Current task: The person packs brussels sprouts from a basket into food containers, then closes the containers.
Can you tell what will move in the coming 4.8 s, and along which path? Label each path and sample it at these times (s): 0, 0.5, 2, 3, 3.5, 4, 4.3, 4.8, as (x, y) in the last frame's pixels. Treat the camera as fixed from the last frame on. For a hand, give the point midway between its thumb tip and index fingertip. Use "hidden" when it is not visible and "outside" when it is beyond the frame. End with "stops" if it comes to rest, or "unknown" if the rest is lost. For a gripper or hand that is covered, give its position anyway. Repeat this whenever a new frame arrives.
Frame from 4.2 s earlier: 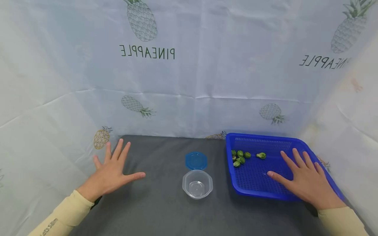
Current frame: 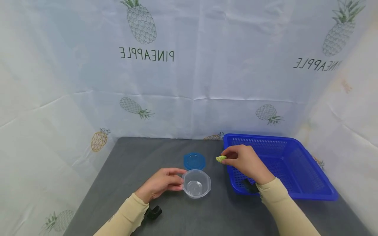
pale yellow-green brussels sprout: (221, 159) (199, 170) (192, 188) stops
right hand: (222, 161) (200, 174) (192, 185) (243, 158) (243, 160) stops

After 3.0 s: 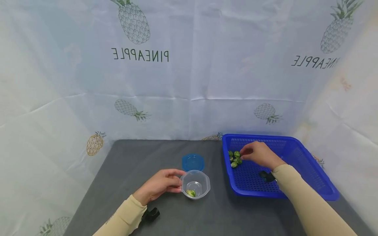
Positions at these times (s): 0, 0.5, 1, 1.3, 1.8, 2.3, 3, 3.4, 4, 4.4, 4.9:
green brussels sprout: (238, 161) (238, 161) (238, 161) (237, 160) (237, 160) (242, 155) (211, 160) (195, 168) (188, 177) (187, 180) (189, 184)
right hand: (241, 159) (242, 160) (240, 162) (239, 162) (240, 162) (244, 157) (213, 162) (196, 171) (189, 180) (187, 184) (189, 179)

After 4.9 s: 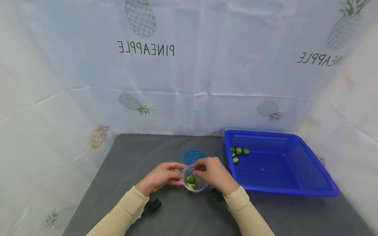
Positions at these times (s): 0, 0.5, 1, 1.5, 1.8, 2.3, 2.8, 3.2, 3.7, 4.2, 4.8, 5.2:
green brussels sprout: (239, 150) (239, 150) (239, 150) (239, 150) (239, 150) (239, 150) (238, 151) (238, 152) (246, 151) (224, 154) (197, 169) (195, 173)
right hand: (193, 174) (226, 155) (242, 150) (241, 150) (241, 150) (240, 152) (239, 152) (239, 153) (246, 153) (225, 156) (196, 171) (195, 175)

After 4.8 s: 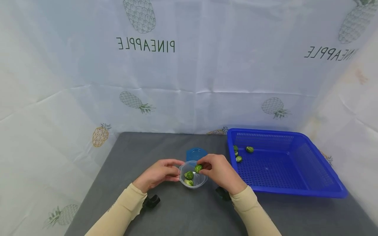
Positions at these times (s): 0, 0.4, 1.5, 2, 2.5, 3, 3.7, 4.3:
green brussels sprout: (198, 168) (197, 173) (200, 177) stops
green brussels sprout: (249, 149) (249, 149) (249, 149) (249, 149) (249, 149) (250, 150) (250, 148) (235, 150)
right hand: (198, 171) (197, 175) (216, 164) (254, 149) (255, 150) (252, 151) (251, 149) (236, 153)

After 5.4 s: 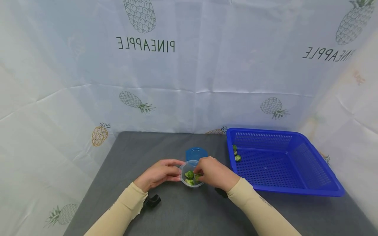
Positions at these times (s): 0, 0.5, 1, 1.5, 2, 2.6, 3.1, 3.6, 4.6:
green brussels sprout: (234, 147) (234, 147) (234, 147) (234, 147) (235, 147) (236, 147) (241, 146) (230, 144) (196, 167)
right hand: (195, 179) (210, 164) (243, 147) (242, 146) (236, 148) (235, 149) (242, 146) (232, 147) (195, 169)

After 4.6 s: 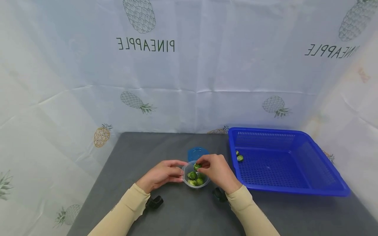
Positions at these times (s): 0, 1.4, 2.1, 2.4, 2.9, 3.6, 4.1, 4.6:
tiny brussels sprout: (237, 153) (237, 153) (237, 153) (238, 153) (238, 153) (242, 150) (229, 152) (196, 168)
right hand: (196, 170) (241, 148) (239, 151) (239, 153) (237, 154) (243, 150) (230, 154) (195, 170)

